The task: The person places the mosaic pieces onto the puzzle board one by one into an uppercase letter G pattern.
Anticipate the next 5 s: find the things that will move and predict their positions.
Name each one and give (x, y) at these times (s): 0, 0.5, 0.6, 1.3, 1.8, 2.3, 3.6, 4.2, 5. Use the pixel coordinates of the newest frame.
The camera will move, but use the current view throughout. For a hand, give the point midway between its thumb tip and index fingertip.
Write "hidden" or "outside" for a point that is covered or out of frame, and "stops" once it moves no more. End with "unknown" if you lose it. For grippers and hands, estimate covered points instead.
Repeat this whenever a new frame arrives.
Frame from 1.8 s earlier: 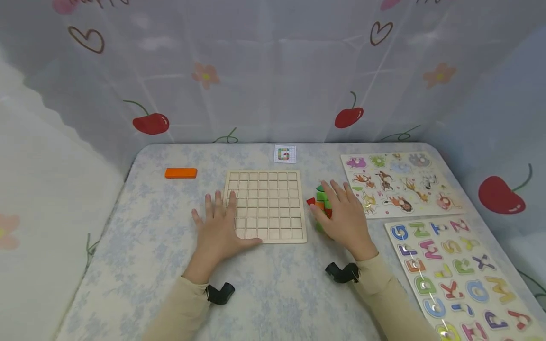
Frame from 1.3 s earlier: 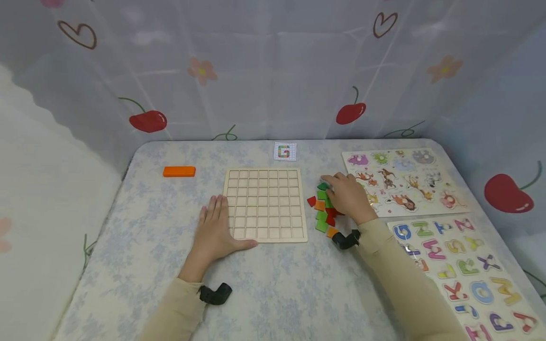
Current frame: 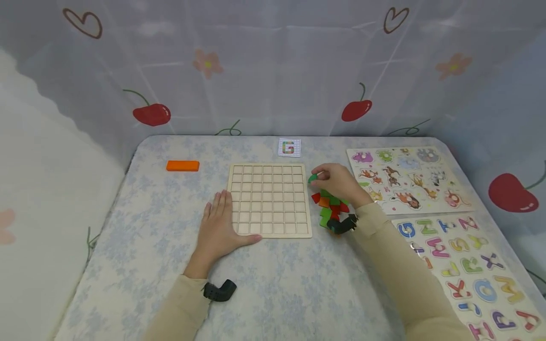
dark green quarter-circle tile: (313, 178) (287, 175) (283, 175) (278, 176) stops
orange square tile: (349, 191) (349, 191) (349, 191) (349, 191) (349, 191) hidden (286, 175) (267, 176) (268, 176)
right hand: (313, 179) (286, 177) (283, 177) (279, 178) (283, 181) (335, 184) (288, 175) (267, 176) (320, 184)

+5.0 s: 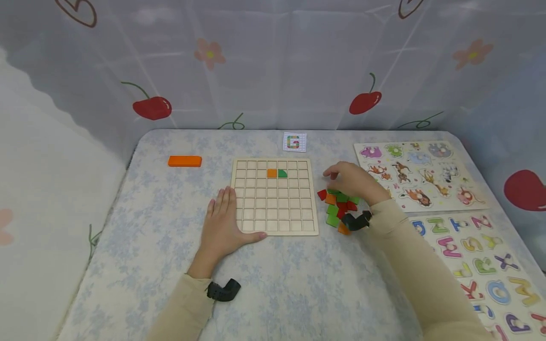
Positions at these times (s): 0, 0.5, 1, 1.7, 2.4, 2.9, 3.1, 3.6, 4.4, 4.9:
light green square tile: (332, 190) (333, 188) (301, 172) (262, 172) stops
dark green quarter-circle tile: (343, 189) (343, 189) (343, 189) (343, 189) (341, 190) (341, 190) (339, 188) (334, 186) (288, 171) (254, 172)
right hand: (327, 181) (334, 189) (304, 173) (264, 172) (292, 176) (342, 187) (341, 190) (335, 188) (291, 171) (257, 172)

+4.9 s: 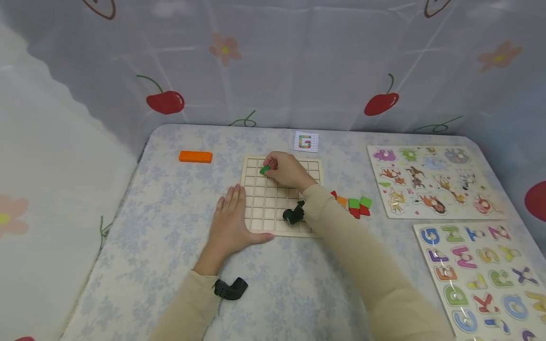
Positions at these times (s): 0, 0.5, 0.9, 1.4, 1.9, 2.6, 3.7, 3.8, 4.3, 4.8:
light green square tile: (354, 203) (354, 203) (354, 202) (354, 202) (353, 201) (294, 177) (261, 181) stops
right hand: (267, 171) (265, 175) (295, 172) (351, 197) (355, 201) (297, 177) (267, 185) (273, 183) (333, 196) (343, 202)

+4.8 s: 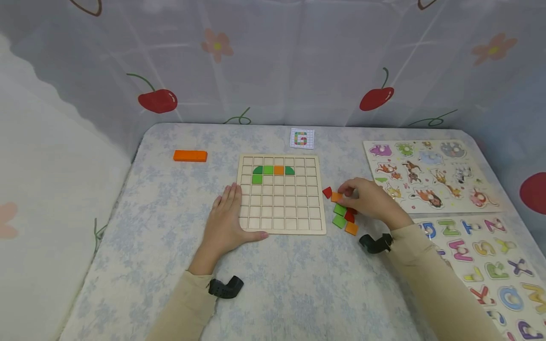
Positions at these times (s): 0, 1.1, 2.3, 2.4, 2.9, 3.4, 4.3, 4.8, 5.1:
orange square tile: (337, 197) (285, 186) (256, 190) stops
light green square tile: (340, 209) (340, 209) (340, 209) (340, 209) (340, 209) (340, 209) (318, 196) (273, 197) (258, 199)
right hand: (340, 199) (289, 186) (262, 193) (267, 193) (318, 198) (343, 210) (321, 195) (276, 197) (260, 198)

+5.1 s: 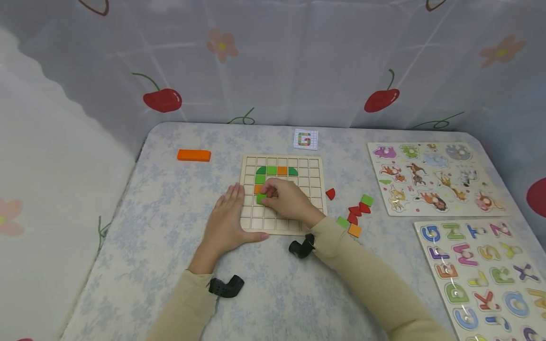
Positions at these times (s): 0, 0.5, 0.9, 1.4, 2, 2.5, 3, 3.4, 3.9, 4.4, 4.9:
red quarter-circle tile: (330, 193) (330, 193) (330, 193) (331, 193) (333, 197) (337, 197) (296, 199) (265, 206) (258, 207) stops
right hand: (264, 199) (261, 202) (282, 200) (328, 192) (335, 201) (337, 201) (298, 201) (267, 210) (260, 211) (261, 214) (298, 211)

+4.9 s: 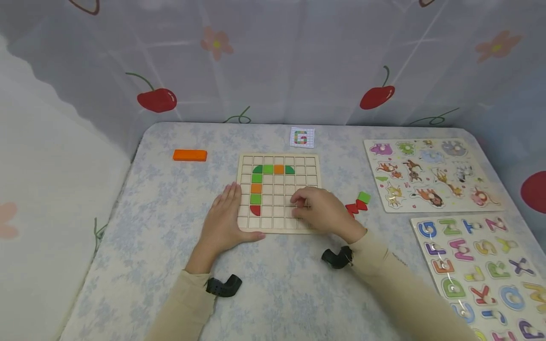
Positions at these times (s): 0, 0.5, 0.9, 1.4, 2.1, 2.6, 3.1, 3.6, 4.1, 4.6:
light green square tile: (339, 221) (339, 220) (338, 220) (307, 208) (268, 209) stops
orange square tile: (352, 228) (352, 228) (352, 228) (352, 228) (352, 228) (352, 228) (352, 227) (352, 227) (352, 225) (321, 212)
right hand: (294, 209) (340, 222) (340, 223) (308, 210) (270, 210) (269, 214) (309, 215) (350, 229) (353, 230) (321, 213)

